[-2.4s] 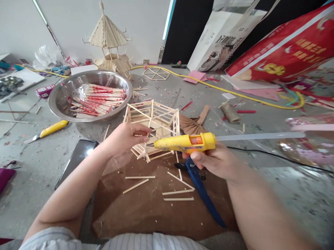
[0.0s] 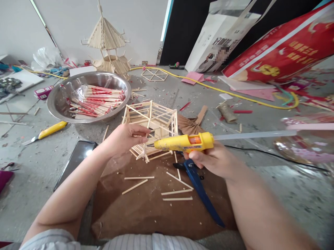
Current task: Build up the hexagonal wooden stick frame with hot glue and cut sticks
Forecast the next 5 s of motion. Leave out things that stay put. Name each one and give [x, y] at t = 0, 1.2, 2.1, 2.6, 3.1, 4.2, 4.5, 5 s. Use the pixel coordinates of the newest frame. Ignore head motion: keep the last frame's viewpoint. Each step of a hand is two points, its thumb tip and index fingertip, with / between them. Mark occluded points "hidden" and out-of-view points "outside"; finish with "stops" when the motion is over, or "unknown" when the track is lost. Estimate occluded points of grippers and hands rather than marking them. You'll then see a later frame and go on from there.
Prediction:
yellow hot glue gun: [188, 142] [186, 144] [187, 142] [190, 143] [190, 146] [203, 139] [219, 115] [206, 124]
right hand: [186, 154]/[189, 159] [184, 154]/[185, 159] [184, 153]/[187, 158] [188, 154]/[190, 158] [187, 158]/[180, 153] [201, 147]/[195, 152] [222, 116]/[202, 124] [208, 121]/[201, 132]

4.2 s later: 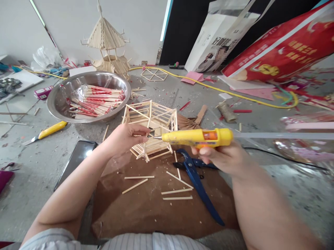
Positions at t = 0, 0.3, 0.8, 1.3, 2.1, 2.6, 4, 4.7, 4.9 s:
yellow hot glue gun: [202, 138] [219, 114] [206, 123] [201, 126] [199, 127] hidden [210, 126] stops
brown folding fan: [190, 122] [190, 122] [190, 122] [192, 130] [191, 130] [196, 116] stops
right hand: [201, 146]/[194, 151] [222, 115]/[202, 123] [208, 120]/[200, 131] [201, 122]/[205, 134] [201, 124]/[207, 134] unknown

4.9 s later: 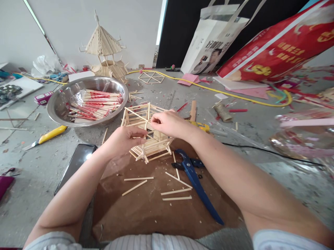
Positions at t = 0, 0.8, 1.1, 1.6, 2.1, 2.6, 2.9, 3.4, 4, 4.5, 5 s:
hexagonal wooden stick frame: [149, 131] [149, 131] [149, 131] [150, 130] [150, 131] [151, 132] [153, 134] [152, 134] [153, 135] [154, 138] [154, 140]
left hand: [146, 141]/[148, 134] [147, 141]/[149, 134] [147, 141]/[149, 134] [147, 141]/[149, 134] [147, 140]/[149, 134] [146, 142]/[148, 136] [144, 144]/[148, 139] [144, 144]/[148, 139] [142, 146]/[147, 140] [140, 150]/[146, 144] [140, 153]/[145, 148]
right hand: [152, 124]/[154, 128] [152, 123]/[154, 128] [166, 120]/[165, 124] [184, 125]/[179, 125] [179, 129]/[173, 120] [178, 130]/[180, 116] [178, 131]/[175, 119] [178, 127]/[172, 119] [181, 121]/[175, 123] [179, 122]/[174, 126] [177, 126]/[173, 131]

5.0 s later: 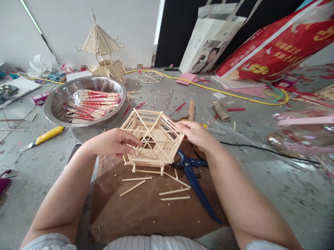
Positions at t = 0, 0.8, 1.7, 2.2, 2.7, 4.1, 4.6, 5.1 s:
hexagonal wooden stick frame: [152, 140] [152, 139] [151, 139] [151, 139] [151, 139] [154, 141] [155, 144] [161, 182]
blue cutting shears: [190, 174] [190, 174] [190, 174] [190, 174] [190, 169] [226, 168] stops
cut wooden stick: [177, 180] [177, 180] [177, 180] [177, 180] [167, 175] hidden hidden hidden
left hand: [137, 153]/[142, 148] [137, 146]/[144, 142] [120, 117]/[120, 118] [111, 150]/[111, 151] [134, 191]/[135, 175] [117, 138]/[127, 141] [118, 139]/[127, 145] [123, 196]/[129, 187]
right hand: [175, 125]/[171, 131] [174, 125]/[170, 130] [180, 121]/[176, 121] [183, 116]/[179, 119] [175, 200]/[167, 183] [177, 138]/[176, 136] [180, 139]/[180, 141] [194, 177]/[187, 170]

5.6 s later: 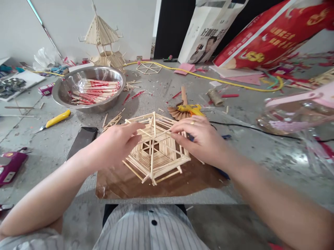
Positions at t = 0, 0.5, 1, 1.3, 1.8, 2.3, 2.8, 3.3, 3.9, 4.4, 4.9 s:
left hand: [139, 140]/[144, 132] [147, 134]/[156, 133] [151, 138]/[152, 141] [151, 136]/[151, 140] [150, 136]/[150, 139] [149, 136]/[149, 139] [150, 136]/[149, 139] [149, 136]/[149, 139] [149, 136]/[151, 138] [149, 137]/[154, 134] [148, 138]/[157, 133]
right hand: [173, 135]/[171, 137] [158, 136]/[157, 139] [156, 135]/[156, 138] stops

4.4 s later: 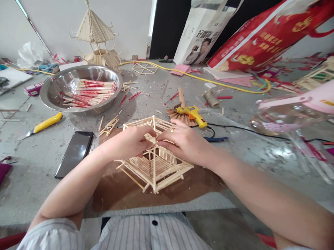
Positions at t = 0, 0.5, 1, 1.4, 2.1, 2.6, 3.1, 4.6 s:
left hand: [151, 144]/[156, 140] [150, 146]/[159, 140] [148, 145]/[158, 140] [148, 143]/[159, 139] [150, 144]/[165, 139] [153, 147]/[160, 139] [153, 149]/[160, 140] [155, 151]/[160, 145]

